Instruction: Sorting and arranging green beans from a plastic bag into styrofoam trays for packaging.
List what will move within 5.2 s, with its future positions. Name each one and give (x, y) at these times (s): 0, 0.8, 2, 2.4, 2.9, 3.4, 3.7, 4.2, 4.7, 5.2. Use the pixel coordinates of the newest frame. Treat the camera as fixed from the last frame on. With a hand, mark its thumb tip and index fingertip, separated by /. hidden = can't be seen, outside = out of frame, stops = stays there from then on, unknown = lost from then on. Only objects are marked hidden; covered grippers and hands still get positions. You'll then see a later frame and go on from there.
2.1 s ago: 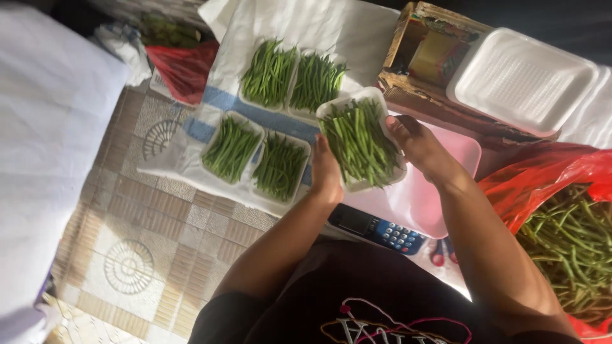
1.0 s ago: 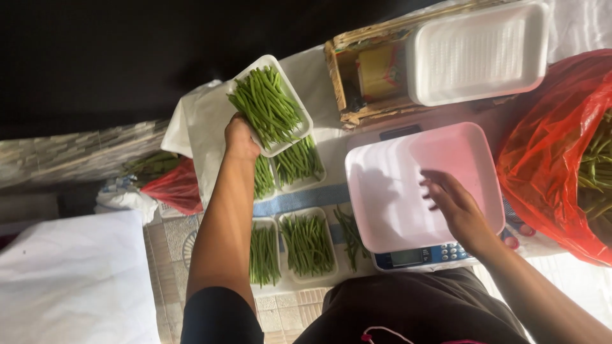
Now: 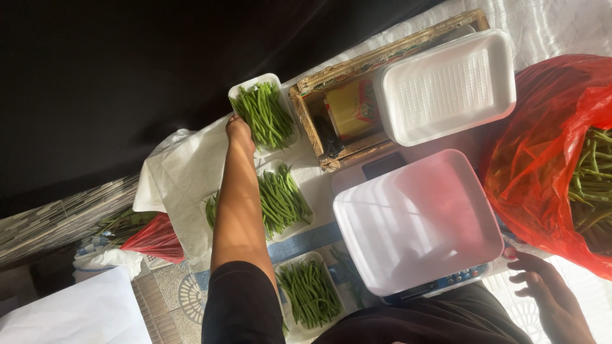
white foam tray filled with green beans: (263, 115) (266, 129) stops
white foam tray: (448, 88) (448, 88) (378, 219) (404, 232) (392, 226) stops
red plastic bag of green beans: (561, 161) (561, 161) outside outside outside outside outside outside outside (607, 139)
left hand: (247, 143)/(238, 131) (231, 114)/(225, 108) (368, 256)/(362, 254) (423, 251)/(408, 248) (599, 155)/outside outside outside outside outside (572, 309)/(577, 294)
right hand: (530, 270)/(511, 257) (510, 267)/(495, 255) outside outside outside outside outside outside (549, 105)/(546, 91) (526, 101)/(540, 76)

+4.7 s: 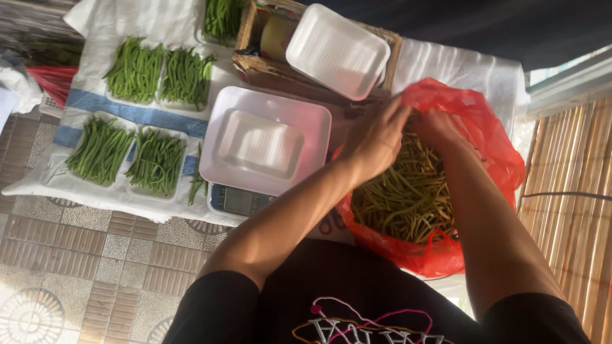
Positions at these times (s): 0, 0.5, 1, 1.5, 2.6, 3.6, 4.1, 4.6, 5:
bunch of green beans: hidden hidden hidden hidden hidden hidden hidden (393, 169) (402, 193)
left hand: (400, 134)/(411, 104) (316, 210)/(324, 198) (302, 213)/(310, 206) (302, 215)/(313, 211) (309, 216)/(317, 213) (331, 214)/(343, 210) (397, 185)/(390, 177) (378, 179)/(377, 171) (396, 197)/(397, 195)
right hand: (409, 121)/(415, 117) (401, 115)/(420, 110) (400, 122)/(411, 110) (403, 114)/(412, 121) (409, 143)/(418, 126) (464, 176)/(455, 154) (466, 188)/(459, 181) (441, 197)/(435, 189) (444, 173)/(448, 167)

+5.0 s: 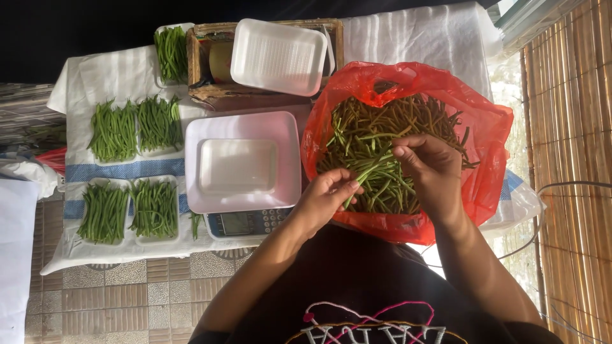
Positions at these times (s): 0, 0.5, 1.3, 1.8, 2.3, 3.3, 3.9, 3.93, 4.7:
bunch of green beans: (361, 178) (347, 180) (352, 172) (330, 180) (339, 180) (330, 185) (330, 183) (333, 184) (318, 191)
left hand: (358, 183)/(362, 181) (347, 190)/(362, 188) (353, 177)/(357, 172) (328, 174)/(345, 171) (338, 179)/(353, 174) (328, 176)/(344, 170) (333, 177)/(344, 171) (337, 178)/(348, 173) (320, 187)/(331, 190)
right hand: (393, 148)/(395, 140) (444, 125)/(440, 119) (374, 166)/(375, 164) (401, 139)/(406, 139) (394, 147)/(392, 146) (404, 120)/(397, 113) (334, 180)/(338, 171) (334, 180)/(339, 168) (401, 142)/(400, 141)

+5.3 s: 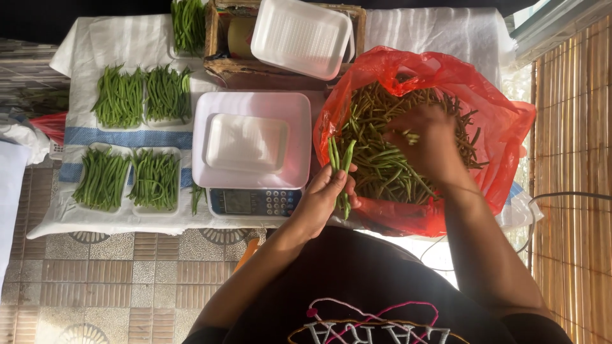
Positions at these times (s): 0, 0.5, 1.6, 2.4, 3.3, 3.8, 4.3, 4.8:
bunch of green beans: (340, 175) (345, 170) (330, 173) (342, 163) stops
left hand: (343, 171)/(356, 169) (346, 164)/(357, 160) (336, 160)/(341, 158) (349, 163)/(349, 150) (349, 157)/(354, 153) (351, 152)/(355, 146) (350, 152)/(353, 146) (355, 155)/(352, 147)
right hand: (387, 134)/(389, 128) (461, 144)/(459, 139) (413, 117)/(407, 115) (375, 136)/(371, 133) (462, 155)/(466, 156) (377, 186)/(379, 181) (413, 157)/(416, 152) (405, 172)/(401, 170)

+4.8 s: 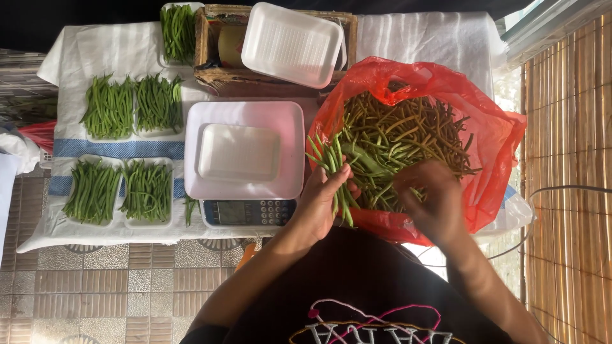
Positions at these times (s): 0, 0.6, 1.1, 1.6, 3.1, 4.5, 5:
bunch of green beans: (336, 177) (330, 181) (335, 184) (348, 189) (336, 182) (351, 183) (353, 181)
left hand: (347, 167)/(344, 158) (337, 168)/(339, 162) (346, 175)/(349, 168) (357, 177)/(362, 172) (337, 170)/(344, 162) (358, 183)/(369, 177) (373, 195)/(367, 164)
right hand: (397, 185)/(392, 182) (404, 185)/(408, 183) (422, 167)/(421, 164) (362, 211)/(360, 211) (353, 194)/(357, 186) (360, 185)/(358, 166) (351, 184)/(349, 161)

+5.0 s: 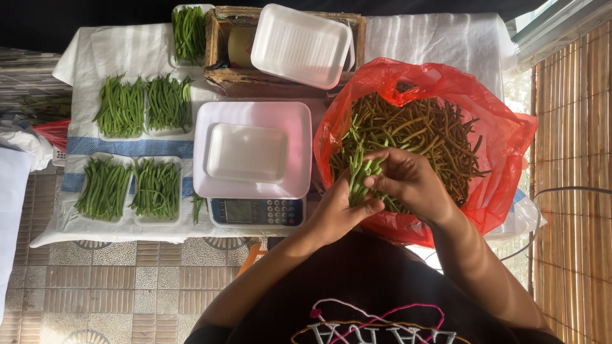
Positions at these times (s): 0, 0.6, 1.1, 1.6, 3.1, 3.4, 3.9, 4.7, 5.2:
bunch of green beans: (361, 180) (357, 197) (297, 182) (253, 210) (250, 156) stops
a few green beans: hidden hidden hidden hidden hidden hidden (356, 164) (361, 170) (343, 179)
left hand: (381, 194)/(375, 163) (372, 200)/(376, 197) (300, 166)/(302, 162) (245, 197)/(255, 184) (307, 182)/(308, 171) (333, 191)/(341, 188) (355, 153)/(366, 146) (359, 157)/(364, 152) (328, 158)/(335, 146)
right hand: (359, 183)/(358, 159) (372, 154)/(369, 146) (313, 160)/(303, 145) (243, 225)/(252, 224) (411, 118)/(401, 117) (420, 112)/(418, 107) (373, 174)/(376, 164) (429, 153)/(432, 147) (373, 187)/(371, 176)

